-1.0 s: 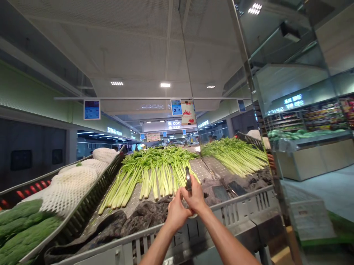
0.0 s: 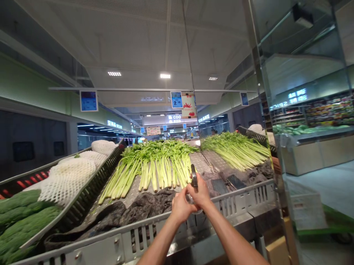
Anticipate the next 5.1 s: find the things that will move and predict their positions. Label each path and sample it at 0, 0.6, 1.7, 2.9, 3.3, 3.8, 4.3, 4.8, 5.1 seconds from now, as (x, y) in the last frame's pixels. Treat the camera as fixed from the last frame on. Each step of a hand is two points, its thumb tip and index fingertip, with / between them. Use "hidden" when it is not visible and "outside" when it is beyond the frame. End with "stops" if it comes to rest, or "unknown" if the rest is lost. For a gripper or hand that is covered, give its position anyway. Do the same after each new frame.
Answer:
clear spray bottle with black nozzle: (195, 190) (190, 190) (191, 185) (139, 193) (131, 198) (153, 181) (178, 180) (192, 186) (192, 188)
left hand: (198, 209)/(192, 189) (193, 208)/(185, 186) (193, 202)/(188, 185) (143, 208)/(135, 191) (134, 210)/(125, 194) (157, 194)/(147, 177) (182, 196)/(172, 177) (186, 197)/(177, 185) (171, 205)/(170, 198)
right hand: (191, 185)/(191, 178) (185, 183)/(185, 175) (186, 180)/(186, 174) (133, 184)/(135, 180) (124, 188)/(126, 184) (147, 171)/(149, 169) (172, 171)/(173, 169) (187, 178)/(188, 175) (187, 180)/(188, 177)

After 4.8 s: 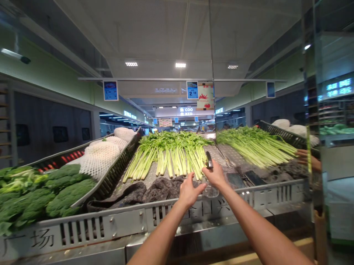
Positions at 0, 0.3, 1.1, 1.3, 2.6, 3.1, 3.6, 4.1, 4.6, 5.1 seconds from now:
clear spray bottle with black nozzle: (210, 176) (210, 178) (209, 176) (210, 175) (210, 176) (211, 178) (211, 179) (208, 175) (203, 174) (190, 171)
left hand: (204, 185)/(195, 173) (189, 191)/(187, 185) (188, 191)/(187, 187) (188, 191)/(187, 187) (215, 192)/(209, 176) (216, 193)/(208, 177) (215, 196)/(208, 179) (211, 191)/(204, 174) (206, 190)/(198, 172) (193, 186)/(183, 169)
right hand: (205, 168)/(206, 165) (205, 170)/(206, 167) (204, 170)/(205, 164) (204, 170)/(205, 165) (206, 171)/(207, 165) (207, 171)/(208, 165) (207, 172)/(208, 168) (203, 168)/(204, 164) (198, 167)/(198, 162) (184, 161)/(185, 160)

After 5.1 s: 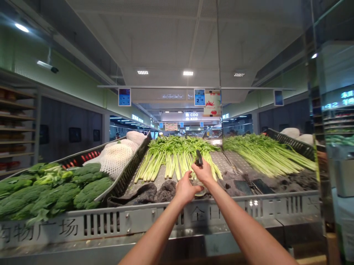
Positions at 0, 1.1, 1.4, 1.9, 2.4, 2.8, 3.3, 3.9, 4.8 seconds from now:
clear spray bottle with black nozzle: (200, 174) (191, 176) (187, 178) (179, 178) (157, 179) (160, 171) (186, 172) (205, 175) (218, 178)
left hand: (202, 188)/(193, 172) (192, 192)/(183, 175) (188, 194)/(179, 177) (182, 191)/(173, 175) (160, 191)/(153, 175) (165, 186)/(158, 171) (190, 187)/(179, 170) (210, 189)/(197, 172) (222, 193)/(213, 178)
right hand: (194, 164)/(194, 164) (186, 165)/(186, 167) (182, 167)/(182, 169) (174, 169)/(176, 168) (152, 169)/(155, 169) (155, 165)/(158, 162) (180, 163)/(182, 163) (199, 166)/(201, 167) (213, 171)/(214, 169)

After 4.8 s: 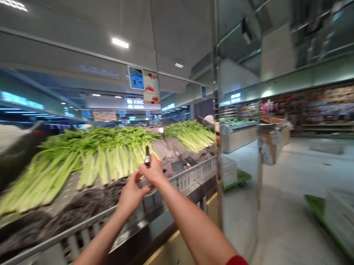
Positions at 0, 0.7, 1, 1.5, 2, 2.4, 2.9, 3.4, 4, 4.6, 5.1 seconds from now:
clear spray bottle with black nozzle: (148, 171) (145, 179) (144, 182) (147, 169) (138, 180) (140, 179) (138, 180) (136, 176) (117, 178) (95, 191) (70, 197)
left hand: (152, 185)/(144, 172) (126, 216)/(121, 195) (94, 227)/(92, 214) (104, 212)/(102, 199) (143, 194)/(134, 182) (141, 202)/(133, 182) (141, 197)/(135, 185) (139, 194)/(133, 182) (122, 196)/(111, 190) (102, 210)/(89, 205) (76, 219)/(59, 216)
right hand: (142, 165)/(144, 162) (137, 175)/(141, 168) (138, 176)/(141, 171) (141, 170)/(143, 163) (131, 174)/(133, 168) (133, 173)/(136, 167) (131, 174)/(134, 167) (129, 170)/(132, 165) (108, 171)/(113, 169) (83, 181)/(90, 177) (54, 188)/(61, 183)

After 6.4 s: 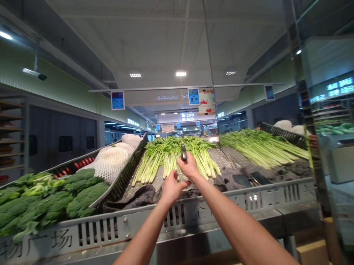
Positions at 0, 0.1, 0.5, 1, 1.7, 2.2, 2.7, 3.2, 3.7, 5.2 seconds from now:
clear spray bottle with black nozzle: (184, 168) (187, 167) (202, 171) (214, 172) (217, 177) stops
left hand: (189, 182)/(181, 175) (191, 180)/(183, 172) (209, 186)/(199, 182) unknown
right hand: (179, 160)/(180, 158) (181, 158)/(182, 156) (197, 163)/(199, 163) (208, 165)/(210, 161) (212, 171)/(213, 166) (212, 171)/(213, 166) (211, 170)/(213, 165) (212, 170)/(214, 165) (213, 171)/(214, 167) (213, 171)/(215, 164)

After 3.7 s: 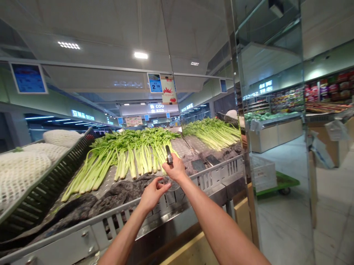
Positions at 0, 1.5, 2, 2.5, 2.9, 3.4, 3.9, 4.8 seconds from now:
right hand: (165, 163)/(167, 159) (165, 164)/(168, 155) (166, 165)/(168, 155) (165, 164)/(168, 161) (163, 165)/(165, 160) (163, 166)/(165, 159) (164, 166)/(165, 161) (158, 167)/(160, 163)

